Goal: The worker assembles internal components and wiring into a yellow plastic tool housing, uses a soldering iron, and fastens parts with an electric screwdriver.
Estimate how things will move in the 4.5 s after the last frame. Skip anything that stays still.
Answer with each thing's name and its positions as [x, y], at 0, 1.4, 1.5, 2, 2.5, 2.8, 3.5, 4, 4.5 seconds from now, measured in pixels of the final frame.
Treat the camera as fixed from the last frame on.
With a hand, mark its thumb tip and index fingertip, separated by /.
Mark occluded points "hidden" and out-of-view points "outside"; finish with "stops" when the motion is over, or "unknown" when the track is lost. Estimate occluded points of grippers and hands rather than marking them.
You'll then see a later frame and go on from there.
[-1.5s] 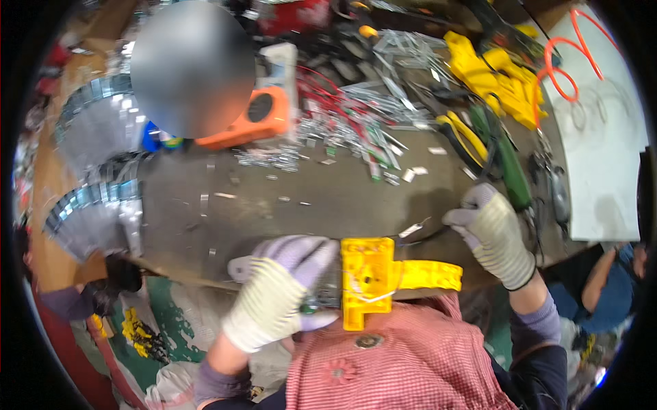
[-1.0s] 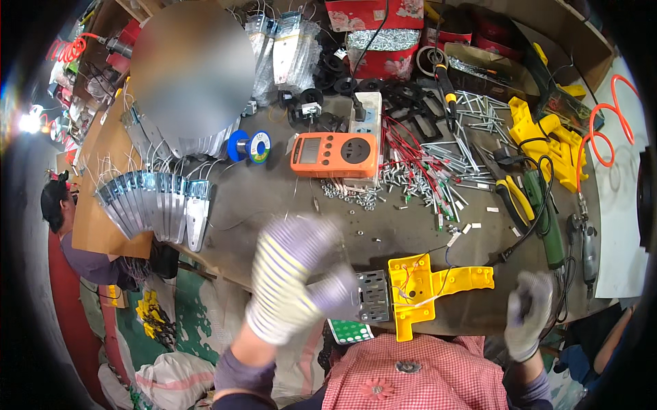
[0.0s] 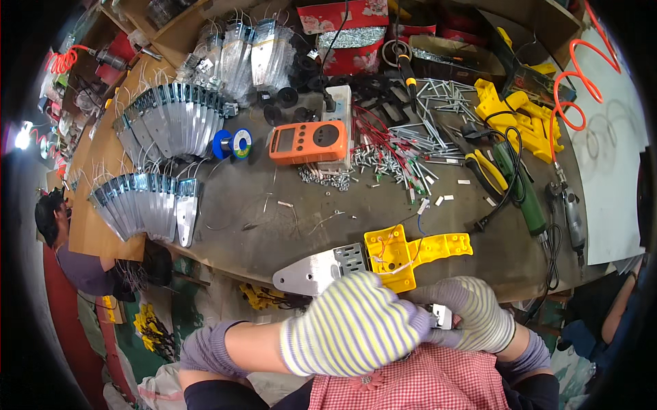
small white and metal thermostat switch: [440, 317] hidden hidden hidden hidden hidden hidden [434, 298] [417, 276]
left hand: [406, 330]/[407, 321] [363, 294]/[352, 237] [364, 293]/[352, 236] [362, 296]/[347, 238] [376, 318]/[371, 294] [385, 289]/[368, 272] [381, 275]/[371, 262] [386, 294]/[381, 254] [390, 301]/[386, 257]
right hand: [420, 351]/[420, 297] [469, 279]/[464, 271] [456, 284]/[452, 275] [433, 288]/[430, 278] [397, 283]/[401, 273] [415, 303]/[413, 268] [392, 312]/[391, 298] [426, 314]/[428, 280] [415, 294]/[407, 258]

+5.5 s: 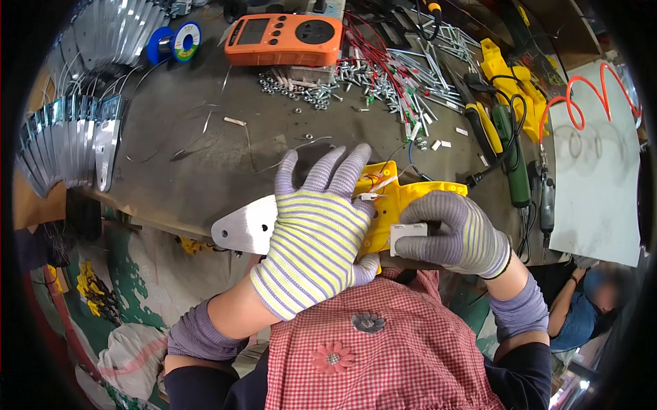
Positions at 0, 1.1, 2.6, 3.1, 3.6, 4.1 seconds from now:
small white and metal thermostat switch: [409, 239] [385, 223] [389, 222] [379, 221] [393, 223] [393, 223]
black and orange soldering iron: [433, 8] [433, 8] [431, 4] [526, 21] [506, 146] [461, 163]
thin strand of solder wire: [249, 142] [249, 142] [249, 142] [249, 142] [267, 141] [286, 139]
left hand: [369, 261]/[359, 210] [359, 261]/[349, 230] [372, 245]/[380, 216] [359, 238]/[365, 222] [285, 169]/[274, 136] [343, 201]/[348, 196]
right hand: [404, 259]/[397, 231] [396, 201]/[388, 179] [431, 13]/outside [552, 50]/[561, 37] [544, 110]/[527, 106] [499, 115]/[484, 117]

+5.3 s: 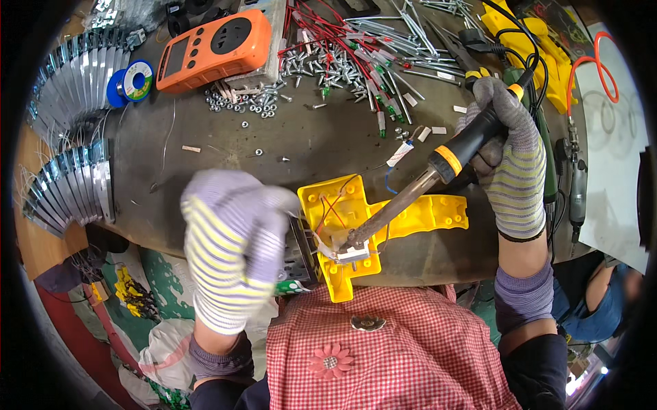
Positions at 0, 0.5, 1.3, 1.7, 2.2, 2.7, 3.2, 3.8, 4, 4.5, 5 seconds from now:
black and orange soldering iron: [445, 163] [444, 164] [454, 166] [471, 164] [454, 171] [484, 162] [515, 151] [516, 150] [518, 151] [509, 152] [511, 153]
thin strand of solder wire: [231, 167] [218, 159] stops
left hand: [275, 217]/[279, 204] [327, 253]/[317, 244] [317, 235]/[316, 233] [327, 244]/[324, 238] [323, 242]/[323, 233] [322, 246]/[323, 240] [323, 252]/[334, 243] [320, 249]/[334, 244] [321, 246]/[323, 243] [319, 251]/[333, 242] [320, 244]/[318, 240]
right hand: [501, 92]/[480, 96] [502, 95]/[481, 96] [507, 94]/[487, 93] [529, 96]/[503, 93] [517, 94]/[493, 93] [546, 102]/[517, 94] [568, 103]/[545, 92] [568, 100]/[548, 91] [568, 104]/[547, 92] [562, 99]/[541, 89] [563, 104]/[539, 90]

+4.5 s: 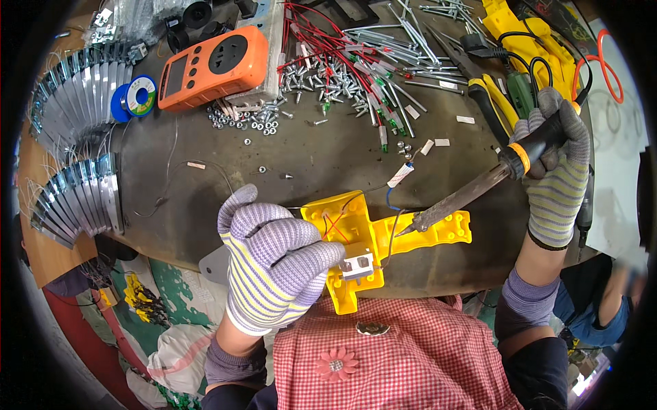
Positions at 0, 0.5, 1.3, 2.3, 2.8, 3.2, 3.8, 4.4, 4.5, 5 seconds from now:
small white and metal thermostat switch: [356, 265] [356, 265] [356, 265] [354, 267] [338, 271] [355, 271] stops
black and orange soldering iron: [514, 161] [516, 162] [514, 163] [523, 155] [416, 148] [450, 124] [507, 225] [476, 232] [479, 236] [480, 237]
black power cord with blue and brown leads: [461, 195] [461, 195] [461, 195] [461, 195] [461, 195] [510, 164] [474, 178] stops
thin strand of solder wire: [223, 172] [223, 172] [223, 172] [223, 172] [223, 172] [223, 172] [220, 189] [217, 210] [221, 209] [184, 216]
left hand: [325, 264]/[338, 257] [325, 259]/[323, 256] [319, 248]/[323, 248] [333, 273]/[343, 262] [338, 270]/[339, 254] [352, 273]/[355, 246] [249, 217]/[248, 197] [309, 274]/[314, 266] [310, 273]/[312, 265] [256, 236]/[251, 219]
right hand: [568, 105]/[546, 95] [568, 110]/[544, 96] [573, 104]/[551, 97] [583, 110]/[558, 93] [397, 283]/[427, 240] [388, 242]/[431, 207] [561, 206]/[538, 191] [544, 210]/[512, 196] [550, 221]/[515, 200] [555, 219]/[519, 198]

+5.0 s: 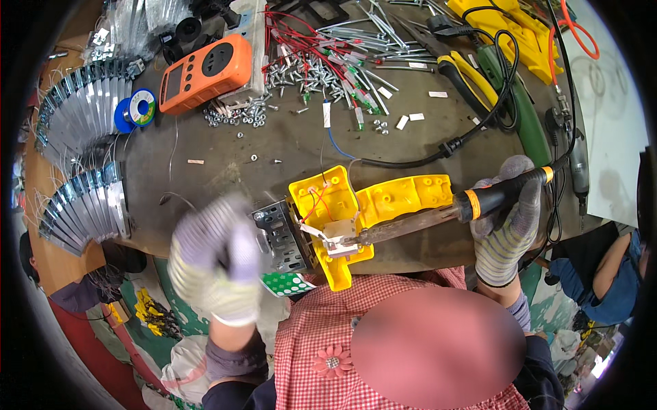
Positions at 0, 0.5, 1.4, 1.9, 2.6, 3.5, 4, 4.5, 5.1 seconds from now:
black and orange soldering iron: [468, 206] [467, 206] [466, 208] [468, 206] [480, 209] [482, 207] [483, 207] [484, 208] [489, 202]
thin strand of solder wire: [185, 201] [198, 191] stops
left hand: [249, 216]/[243, 198] [333, 118]/[339, 99] [321, 216]/[326, 179] [336, 221]/[334, 195] [338, 231]/[341, 201] [341, 232]/[347, 207] [335, 232]/[342, 214] unknown
right hand: [541, 176]/[503, 164] [540, 183]/[502, 166] [541, 180]/[503, 163] [543, 178]/[506, 161] [544, 180]/[518, 164] [545, 173]/[517, 167] [543, 172]/[516, 163] [545, 172]/[518, 162] [547, 167]/[520, 157]

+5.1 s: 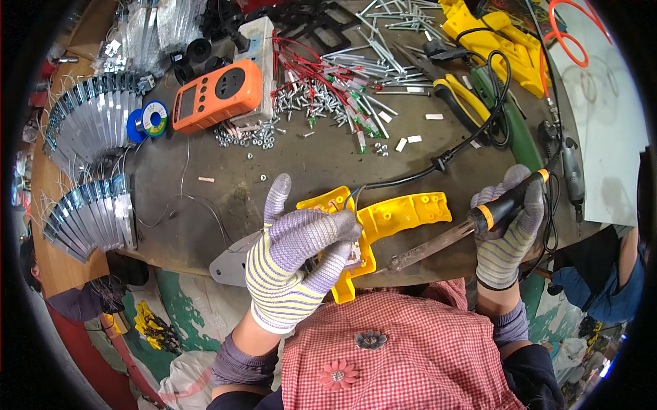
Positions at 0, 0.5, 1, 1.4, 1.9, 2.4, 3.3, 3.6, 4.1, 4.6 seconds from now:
black and orange soldering iron: [481, 218] outside outside outside hidden hidden hidden hidden hidden hidden
black power cord with blue and brown leads: [442, 160] [443, 167] [439, 164] [469, 151] [480, 134] [471, 148] [452, 165] [456, 168] [448, 170] [448, 170]
left hand: [346, 246]/[351, 223] [346, 246]/[351, 230] [351, 247]/[358, 215] [335, 275]/[338, 260] [350, 273]/[364, 266] [347, 281]/[358, 266] [345, 285]/[349, 267] [344, 281]/[349, 265] [312, 264]/[308, 250] [309, 250]/[326, 241]
right hand: [537, 182]/[511, 175] [416, 3]/outside [402, 68]/[385, 42] [366, 248]/[349, 223] [357, 242]/[346, 232] [363, 242]/[355, 236] [353, 254]/[349, 237] [348, 245]/[349, 230] [371, 275]/[376, 244] [357, 256]/[355, 237]

